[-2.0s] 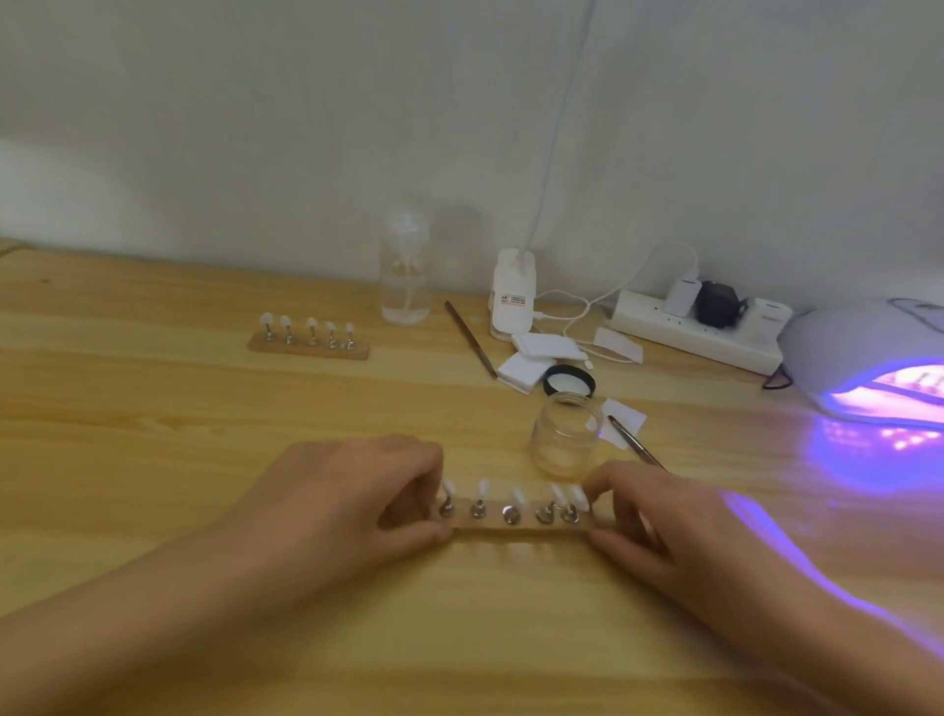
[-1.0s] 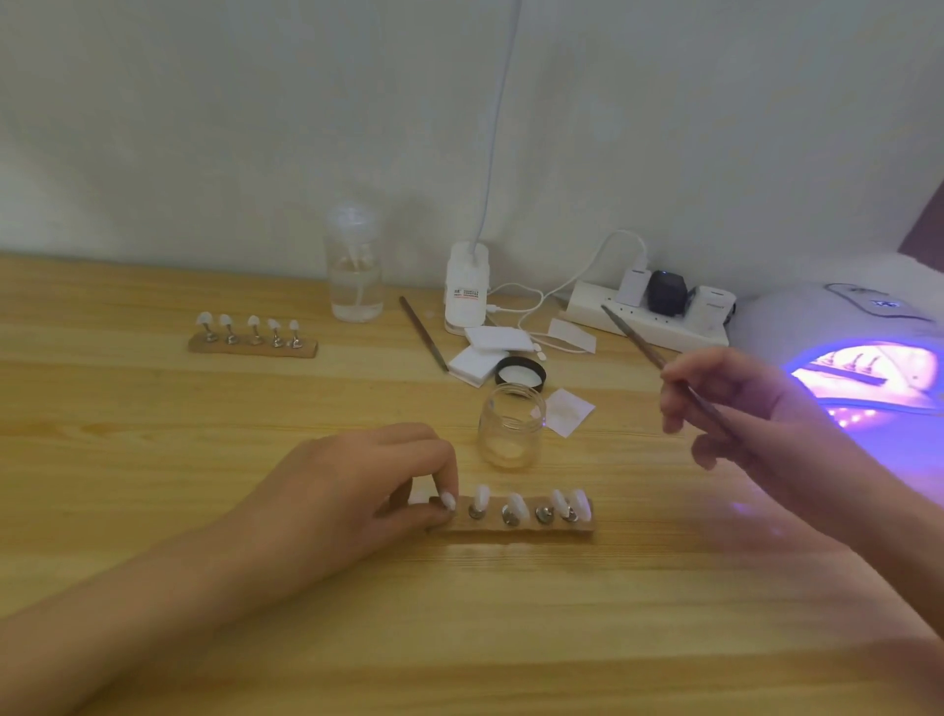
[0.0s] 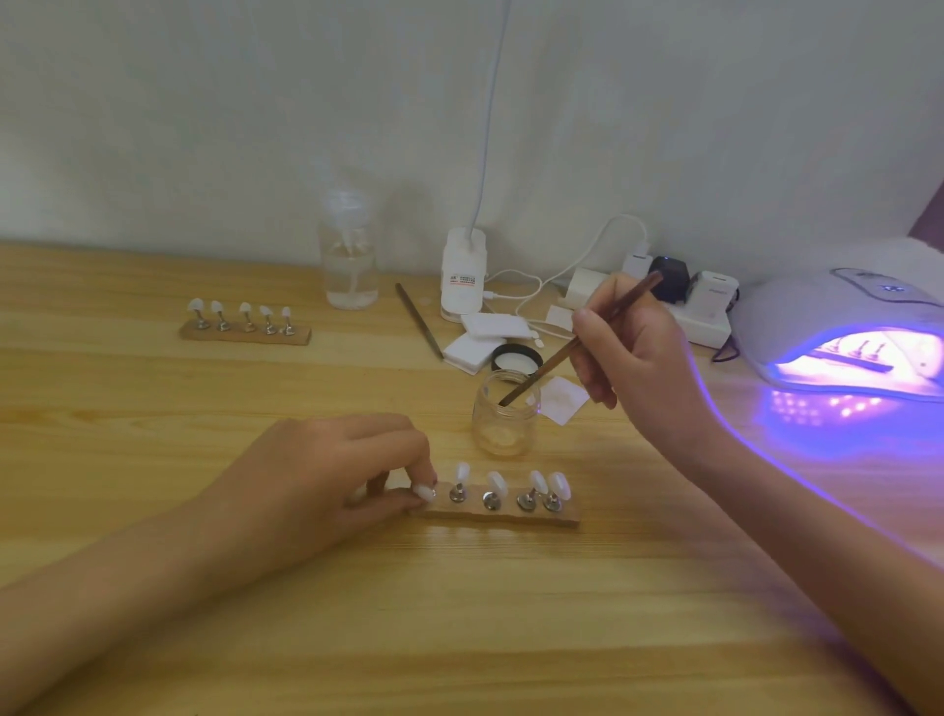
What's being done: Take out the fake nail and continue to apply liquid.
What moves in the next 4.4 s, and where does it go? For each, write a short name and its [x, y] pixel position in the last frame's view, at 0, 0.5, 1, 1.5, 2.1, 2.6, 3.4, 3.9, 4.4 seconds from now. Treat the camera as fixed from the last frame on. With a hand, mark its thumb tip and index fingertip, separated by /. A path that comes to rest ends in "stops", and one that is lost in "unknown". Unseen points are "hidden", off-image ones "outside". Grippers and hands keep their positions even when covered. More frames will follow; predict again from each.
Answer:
brown-handled nail brush with metal ferrule: [580, 340] [561, 358] [598, 360] [594, 357] stops
fake nail on metal holder: [423, 495] [437, 398] [465, 376] [481, 386] stops
left hand: [424, 496]/[421, 492] [449, 412]/[440, 405] [468, 388]/[459, 385] [470, 398]/[462, 397] stops
right hand: [579, 309]/[593, 327] [562, 317]/[577, 343] [614, 328]/[618, 351] [607, 328]/[616, 350] [596, 329]/[609, 351] stops

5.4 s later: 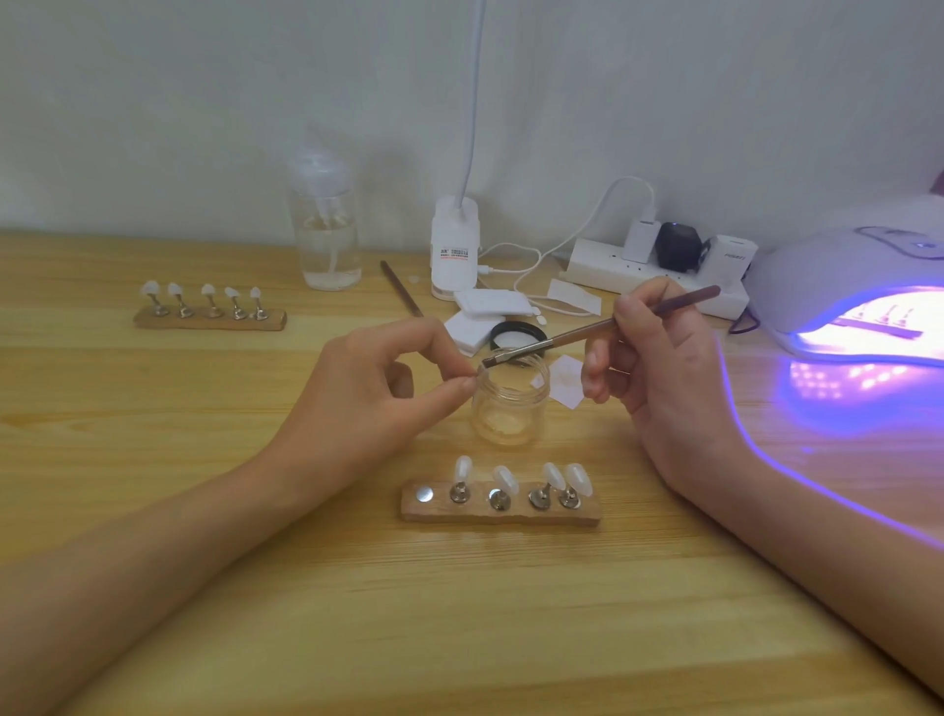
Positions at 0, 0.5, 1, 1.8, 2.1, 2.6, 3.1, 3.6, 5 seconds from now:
brown-handled nail brush with metal ferrule: [600, 326] [606, 327] [598, 330] [618, 327] [661, 321] [598, 330] [604, 329] [600, 328] [614, 329]
fake nail on metal holder: [481, 369] [483, 367] [482, 370] [483, 369] [483, 369] [481, 369] [484, 369] [481, 370] [426, 455]
left hand: [470, 386]/[462, 390] [483, 386]/[466, 392] [483, 385]/[470, 389] [472, 382]/[463, 386] [470, 381]/[458, 385] [468, 383]/[460, 384] [468, 383]/[460, 384] [468, 384]/[460, 390] [434, 476]/[426, 464]
right hand: [618, 296]/[624, 319] [618, 297]/[628, 320] [614, 297]/[621, 321] [632, 294]/[645, 318] [672, 289]/[691, 309] [616, 293]/[624, 324] [614, 296]/[626, 322] [619, 294]/[624, 320] [628, 296]/[633, 320]

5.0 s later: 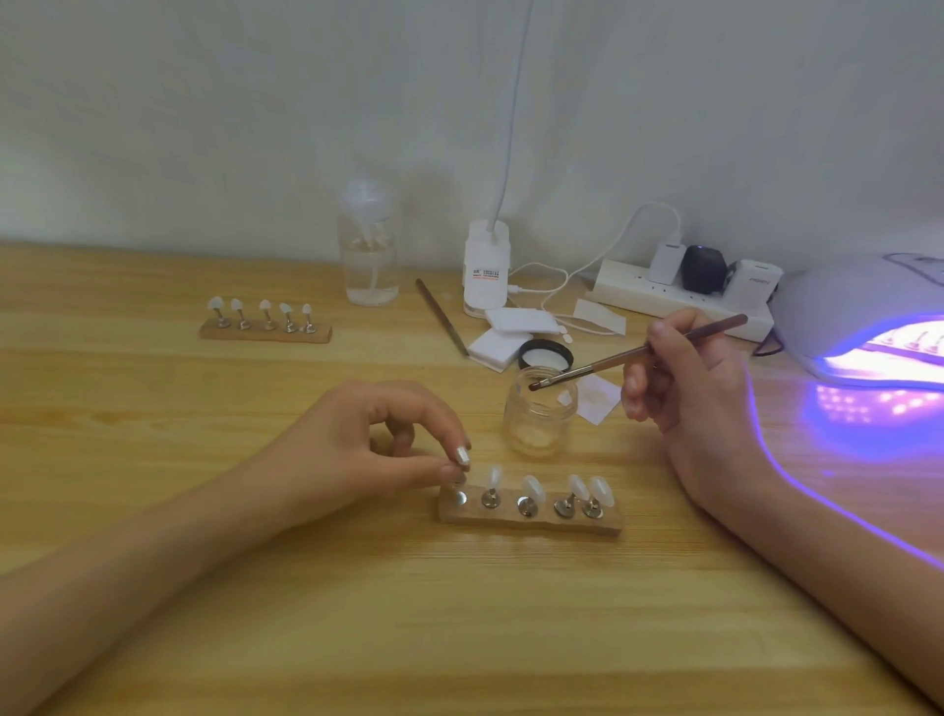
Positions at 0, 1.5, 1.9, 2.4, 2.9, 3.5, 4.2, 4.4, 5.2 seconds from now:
brown-handled nail brush with metal ferrule: [637, 351] [602, 362] [640, 349] [637, 352] [629, 356] [632, 354] [638, 354] stops
fake nail on metal holder: [462, 462] [463, 503] stops
fake nail on metal holder: [493, 489] [504, 521] [490, 390] [506, 376] [512, 388] stops
left hand: [469, 482]/[462, 470] [501, 520]/[500, 524] [511, 406]/[498, 395] [503, 386]/[499, 379] [509, 402]/[497, 397] [517, 403]/[496, 399] stops
right hand: [652, 320]/[656, 344] [595, 332]/[613, 352] [654, 316]/[666, 343] [652, 321]/[661, 340] [644, 323]/[656, 346] [643, 322]/[655, 345] [649, 322]/[663, 346] [644, 322]/[657, 346] [653, 320]/[662, 344]

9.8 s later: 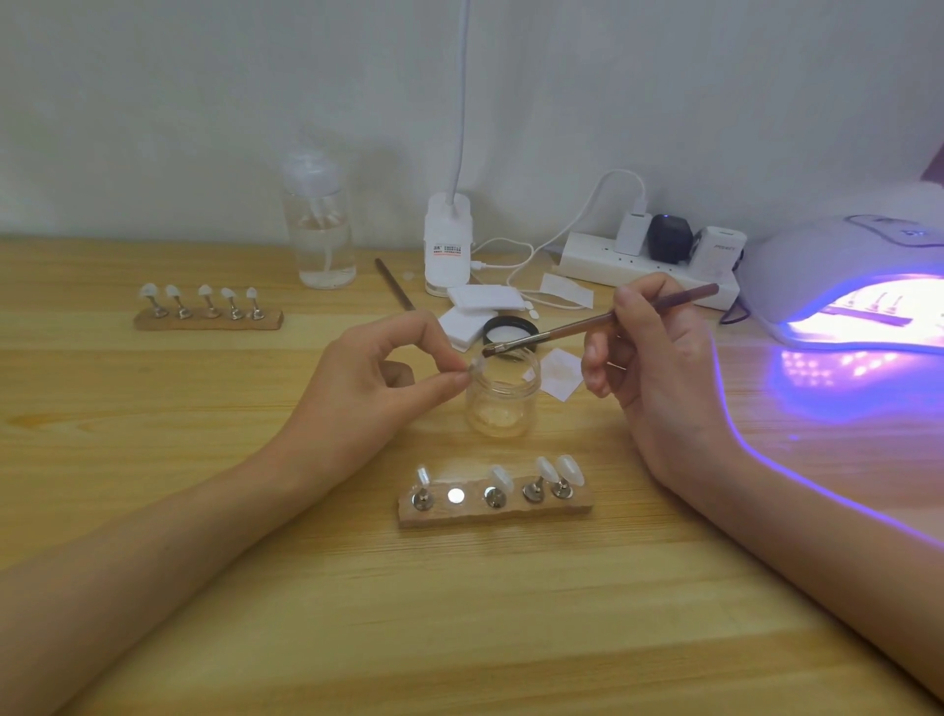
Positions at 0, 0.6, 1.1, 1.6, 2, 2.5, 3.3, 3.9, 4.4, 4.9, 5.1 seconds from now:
brown-handled nail brush with metal ferrule: [600, 320] [595, 324] [586, 325] [599, 323] [599, 320] [597, 327] [634, 317] [675, 320] [644, 312] [632, 318] [633, 315]
fake nail on metal holder: [475, 365] [476, 366] [473, 366] [475, 366] [474, 368] [476, 368] [474, 372] [472, 370] [452, 348] [463, 480] [463, 481]
left hand: [473, 381]/[456, 378] [472, 381]/[455, 378] [469, 381]/[451, 380] [469, 382]/[451, 381] [471, 384]/[453, 384] [477, 384]/[456, 386] [478, 387]/[456, 386] [478, 387]/[456, 384] [482, 369]/[457, 363] [474, 501]/[470, 496] [476, 501]/[469, 492]
right hand: [613, 286]/[622, 312] [608, 289]/[617, 315] [604, 289]/[610, 315] [614, 288]/[620, 315] [615, 286]/[619, 310] [607, 292]/[616, 315] [648, 282]/[660, 307] [678, 307]/[684, 304] [654, 293]/[664, 303] [643, 297]/[654, 308] [644, 297]/[654, 306]

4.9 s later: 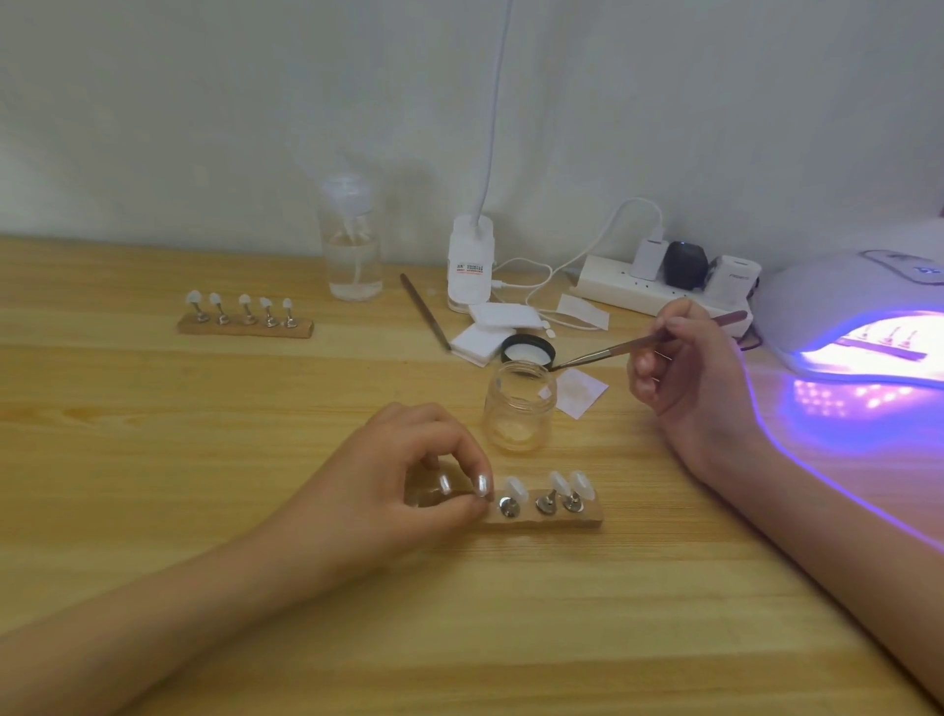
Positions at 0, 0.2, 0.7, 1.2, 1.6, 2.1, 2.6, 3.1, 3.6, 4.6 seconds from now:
brown-handled nail brush with metal ferrule: [646, 343] [647, 340] [646, 339] [645, 339] [644, 329] [587, 340] [617, 333] [616, 346] stops
fake nail on metal holder: [512, 497] [512, 497] [512, 497] [512, 497] [508, 499] [510, 506] [499, 476] [475, 351] [493, 377] [492, 378]
left hand: [490, 510]/[487, 504] [492, 510]/[486, 500] [481, 515]/[487, 500] [487, 513]/[486, 500] [513, 515]/[504, 507] [506, 517]/[510, 512] [505, 492]/[503, 491] [483, 368]/[475, 366] [482, 390]/[478, 389] [480, 389]/[475, 393]
right hand: [657, 323]/[667, 334] [658, 323]/[667, 333] [660, 316]/[666, 331] [658, 316]/[666, 331] [657, 296]/[668, 323] [572, 321]/[589, 340] [627, 299]/[641, 331] [632, 311]/[634, 339] stops

